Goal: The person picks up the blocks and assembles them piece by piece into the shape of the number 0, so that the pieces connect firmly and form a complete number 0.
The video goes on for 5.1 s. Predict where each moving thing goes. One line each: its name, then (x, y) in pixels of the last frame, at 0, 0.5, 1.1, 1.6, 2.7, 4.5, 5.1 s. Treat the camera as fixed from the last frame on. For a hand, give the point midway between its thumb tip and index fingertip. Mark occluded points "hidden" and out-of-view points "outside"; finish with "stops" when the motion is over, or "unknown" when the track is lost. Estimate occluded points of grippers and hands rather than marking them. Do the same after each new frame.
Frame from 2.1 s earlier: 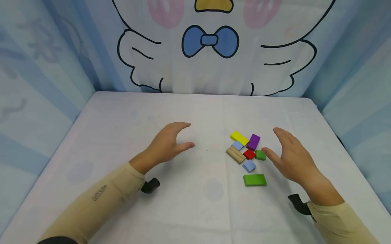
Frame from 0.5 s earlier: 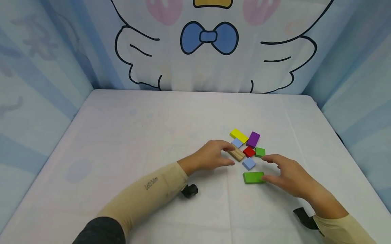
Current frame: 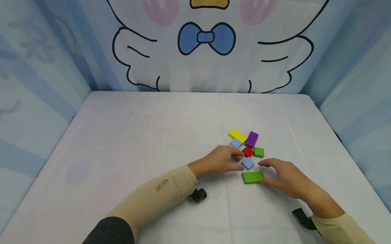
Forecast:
light blue square block: (247, 163) (248, 163) (248, 163) (248, 165) (243, 167) (235, 171) (235, 172)
left hand: (245, 162) (250, 163) (250, 162) (248, 163) (243, 166) (235, 172) (235, 173)
right hand: (258, 172) (258, 175) (259, 175) (259, 175) (259, 175) (253, 183) (253, 182)

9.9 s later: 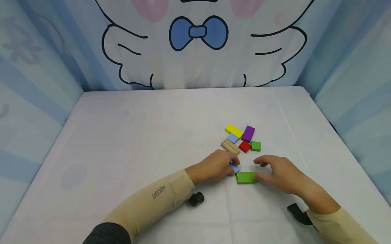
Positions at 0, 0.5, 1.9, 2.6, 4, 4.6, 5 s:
green square block: (256, 146) (256, 146) (259, 144) (260, 144) (258, 159) (258, 163) (257, 164)
right hand: (254, 169) (261, 149) (259, 142) (262, 144) (260, 158) (259, 163) (259, 164)

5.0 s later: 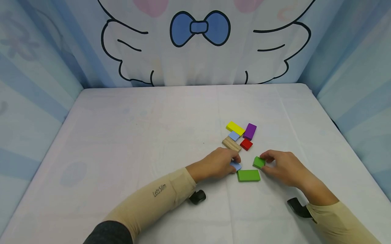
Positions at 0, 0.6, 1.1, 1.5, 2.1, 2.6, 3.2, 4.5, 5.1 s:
right hand: (261, 163) (260, 165) (260, 165) (260, 165) (260, 166) (260, 166) (259, 166) (260, 165) (266, 149)

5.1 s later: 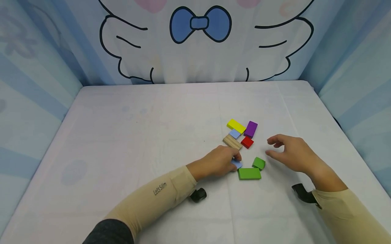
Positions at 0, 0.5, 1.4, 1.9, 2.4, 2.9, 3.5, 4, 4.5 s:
purple rectangular block: (250, 129) (250, 129) (250, 129) (251, 129) (250, 129) (251, 128) (257, 131) (259, 136) (259, 139)
right hand: (267, 147) (263, 134) (255, 128) (253, 128) (253, 128) (254, 128) (258, 131) (260, 135) (260, 139)

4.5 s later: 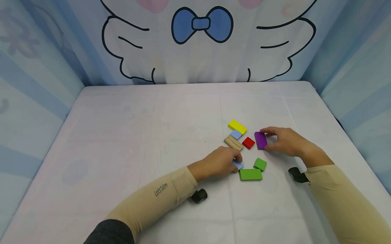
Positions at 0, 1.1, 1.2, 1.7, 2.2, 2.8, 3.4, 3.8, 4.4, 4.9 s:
purple rectangular block: (261, 140) (261, 148) stops
right hand: (262, 139) (261, 146) (261, 146) (261, 147) (261, 147) (260, 147) (260, 148) (259, 148) (258, 145) (252, 141)

